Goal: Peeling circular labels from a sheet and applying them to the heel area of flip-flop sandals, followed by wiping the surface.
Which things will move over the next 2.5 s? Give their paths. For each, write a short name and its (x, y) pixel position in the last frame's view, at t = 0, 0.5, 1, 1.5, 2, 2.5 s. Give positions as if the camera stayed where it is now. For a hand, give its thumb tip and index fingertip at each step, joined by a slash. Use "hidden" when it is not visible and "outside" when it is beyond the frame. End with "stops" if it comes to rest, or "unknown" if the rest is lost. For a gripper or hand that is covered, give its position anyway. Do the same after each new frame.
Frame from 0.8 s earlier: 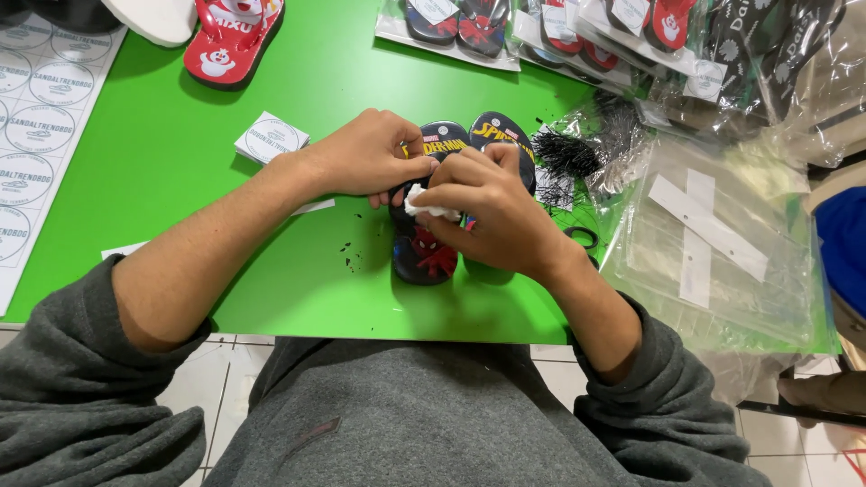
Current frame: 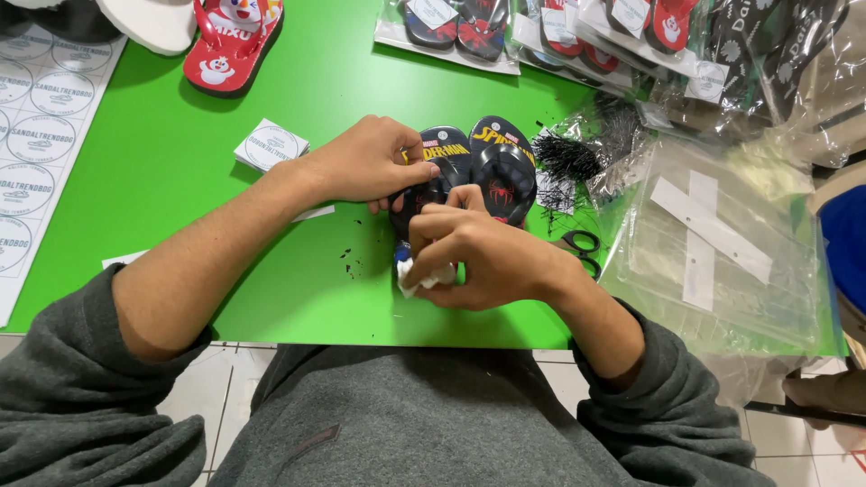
crumpled white wiping tissue: (421, 276) (436, 275) (444, 273) (448, 180) (408, 233) hidden
left hand: (431, 175)/(410, 185) (432, 174)/(411, 184) (436, 173)/(412, 184) (430, 165)/(415, 187) (423, 141)/(430, 142) (412, 134)/(431, 138)
right hand: (415, 293)/(418, 294) (431, 290)/(436, 294) (438, 287)/(437, 287) (438, 186)/(434, 172) (417, 237)/(408, 242) (417, 203)/(406, 197)

